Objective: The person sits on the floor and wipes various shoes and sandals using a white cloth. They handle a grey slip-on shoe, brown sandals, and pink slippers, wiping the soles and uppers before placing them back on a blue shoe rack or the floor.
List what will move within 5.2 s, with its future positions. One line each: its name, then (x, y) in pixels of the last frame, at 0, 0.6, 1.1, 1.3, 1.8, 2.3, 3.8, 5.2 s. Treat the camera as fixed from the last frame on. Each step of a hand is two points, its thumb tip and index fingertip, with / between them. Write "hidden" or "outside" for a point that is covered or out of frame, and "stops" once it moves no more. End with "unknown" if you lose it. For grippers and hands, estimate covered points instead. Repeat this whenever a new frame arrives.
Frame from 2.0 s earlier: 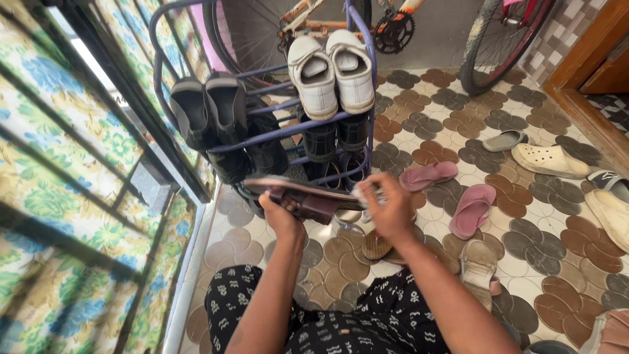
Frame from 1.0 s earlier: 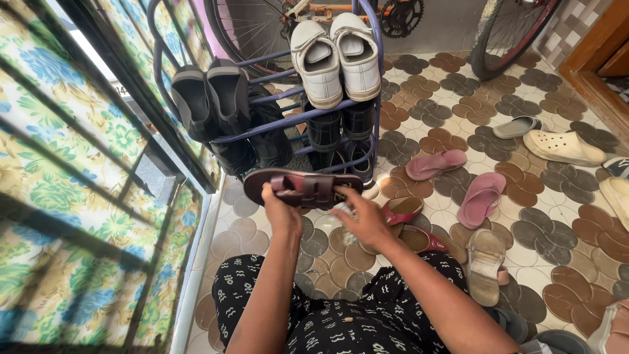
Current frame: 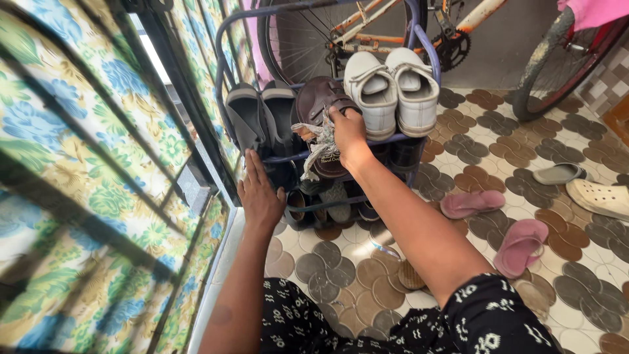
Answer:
brown leather sandal with gold ZS logo: (322, 123) (319, 117) (317, 112) (318, 109) (365, 114) stops
brown leather sandal with gold ZS logo: hidden hidden hidden hidden hidden hidden outside (448, 235)
crumpled white wiping cloth: (319, 146) (311, 133) (309, 138) (310, 133) (329, 181) (390, 234) hidden (500, 229)
left hand: (282, 190)/(248, 151) (270, 190)/(251, 150) (271, 176)/(253, 143) (271, 177)/(252, 144) (284, 172)/(257, 151) (373, 219)/(397, 228) (545, 343)/outside (467, 229)/(476, 218)
right hand: (332, 107)/(330, 118) (326, 102)/(325, 107) (315, 105)/(315, 109) (313, 103)/(315, 106) (338, 152)/(342, 147) (403, 219)/(402, 215) outside (496, 232)/(519, 217)

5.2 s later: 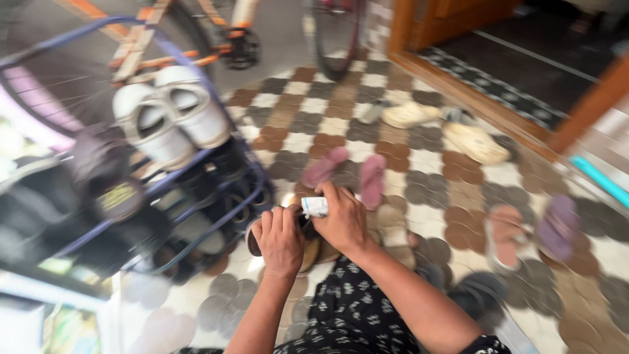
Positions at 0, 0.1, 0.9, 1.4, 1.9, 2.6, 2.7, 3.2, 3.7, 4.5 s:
brown leather sandal with gold ZS logo: (290, 228) (273, 237) (264, 243) (262, 256) (248, 254) (248, 258) (249, 259) (250, 260) (256, 260) (260, 244)
crumpled white wiping cloth: (313, 206) (287, 206) (310, 205) (295, 224) (305, 211) (291, 235) (293, 229) (295, 234) (294, 242) (269, 285)
left hand: (294, 218)/(295, 207) (278, 227)/(273, 217) (205, 252)/(233, 228) (294, 261)/(292, 258) (276, 266)/(283, 260) (279, 270)/(282, 262) (281, 271)/(283, 263) (283, 275)/(286, 263) (280, 267)/(282, 257) (200, 254)/(237, 214)
right hand: (314, 210)/(319, 190) (288, 212)/(292, 193) (298, 197)/(285, 188) (280, 228)/(281, 212) (297, 218)/(294, 198) (283, 241)/(274, 222) (288, 234)/(278, 216) (294, 234)/(284, 216) (288, 243)/(286, 218) (265, 267)/(256, 251)

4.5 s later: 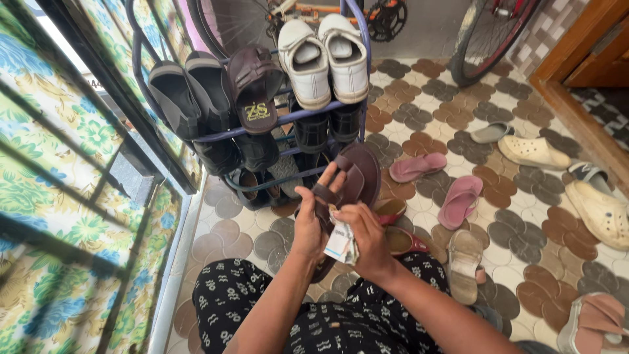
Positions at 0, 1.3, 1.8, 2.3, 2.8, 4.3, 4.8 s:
brown leather sandal with gold ZS logo: (339, 202) (329, 208) (339, 203) (335, 196) (341, 182) (320, 170) (313, 153)
crumpled white wiping cloth: (340, 241) (386, 190) (383, 185) (359, 205) (368, 215) (349, 141) (329, 180)
left hand: (295, 185)/(334, 165) (313, 188)/(352, 200) (300, 176)/(340, 182) (294, 167)/(344, 168) (295, 158)/(338, 147) (350, 190)/(361, 174) (353, 169)/(360, 143)
right hand: (340, 223)/(343, 206) (379, 182)/(374, 168) (375, 193)/(378, 171) (362, 209)/(364, 188) (367, 222)/(366, 197) (342, 149)/(332, 133) (321, 174)/(312, 150)

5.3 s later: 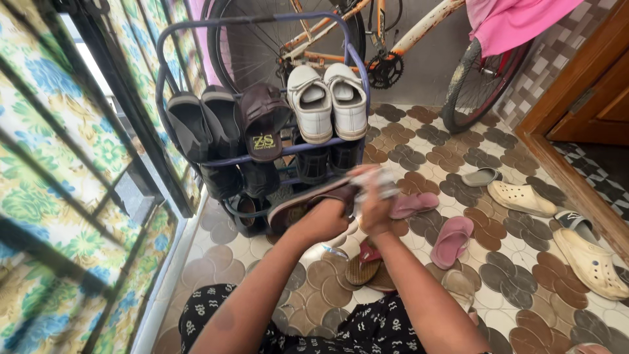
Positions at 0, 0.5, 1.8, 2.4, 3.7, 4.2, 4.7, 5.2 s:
brown leather sandal with gold ZS logo: (322, 198) (340, 194) (334, 197) (339, 206) (339, 213) (326, 211) (316, 204) (340, 221)
crumpled white wiping cloth: (375, 185) (338, 219) (380, 210) (350, 192) (327, 178) (335, 187) (379, 189) (385, 218)
left hand: (353, 214)/(367, 190) (279, 177)/(327, 162) (300, 181)/(316, 176) (321, 192)/(328, 191) (351, 242)/(360, 239) (343, 244)/(350, 239) (325, 226)/(339, 216) (333, 204)/(337, 199)
right hand: (370, 170)/(361, 167) (322, 233)/(325, 195) (376, 200)/(372, 179) (355, 198)/(351, 180) (322, 176)/(333, 178) (331, 189)/(337, 190) (380, 180)/(381, 182) (388, 203)/(380, 197)

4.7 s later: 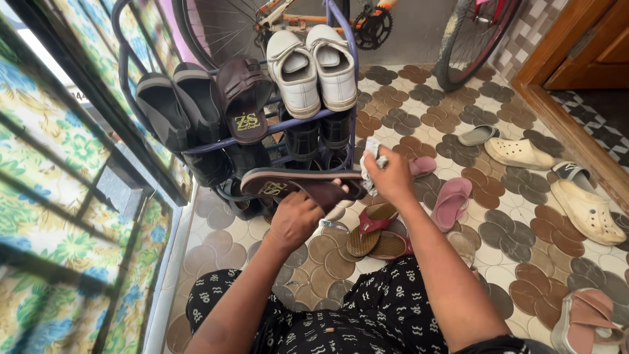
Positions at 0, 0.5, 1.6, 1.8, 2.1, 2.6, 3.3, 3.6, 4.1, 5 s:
brown leather sandal with gold ZS logo: (305, 187) (333, 202) (335, 207) (334, 207) (316, 194) (319, 191) (329, 188) (343, 194) (331, 201) (301, 180)
crumpled white wiping cloth: (371, 164) (378, 194) (378, 208) (395, 195) (343, 205) (344, 214) (332, 183) (326, 169) (316, 187) (308, 236)
left hand: (317, 209)/(330, 198) (324, 184)/(328, 178) (302, 182)/(326, 178) (301, 182)/(330, 180) (290, 177)/(317, 173) (295, 174)/(313, 167) (309, 175)/(331, 168) (323, 179)/(345, 174) (304, 177)/(329, 176) (274, 162)/(298, 141)
right hand: (371, 155)/(372, 157) (381, 178)/(372, 173) (362, 194)/(367, 193) (371, 185)/(392, 176) (332, 226)/(345, 199) (353, 222)/(355, 207) (332, 258)/(342, 205) (315, 218)/(336, 165) (310, 219)/(322, 176) (298, 289)/(317, 219)

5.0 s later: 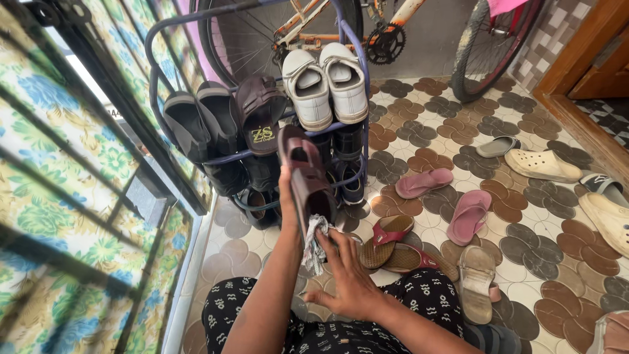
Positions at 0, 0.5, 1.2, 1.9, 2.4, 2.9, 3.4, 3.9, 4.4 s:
brown leather sandal with gold ZS logo: (310, 189) (315, 195) (318, 206) (329, 225) (334, 237) (334, 237) (330, 222) (325, 224) (317, 216)
crumpled white wiping cloth: (316, 243) (327, 243) (392, 193) (355, 172) (357, 178) (368, 186) (359, 173) (353, 202) (342, 208)
left hand: (283, 171)/(306, 151) (289, 171)/(313, 162) (305, 186)/(322, 186) (317, 196)/(346, 203) (327, 201)/(351, 206) (327, 198)/(350, 199) (307, 192)/(339, 191) (305, 189)/(333, 190) (323, 196)/(331, 186)
right hand: (305, 294)/(324, 227) (317, 297)/(332, 235) (389, 205)/(391, 187) (374, 179)/(354, 173) (372, 184)/(353, 181) (369, 184)/(351, 168) (368, 179)/(361, 171) (363, 212)/(355, 205) (352, 218)/(342, 212)

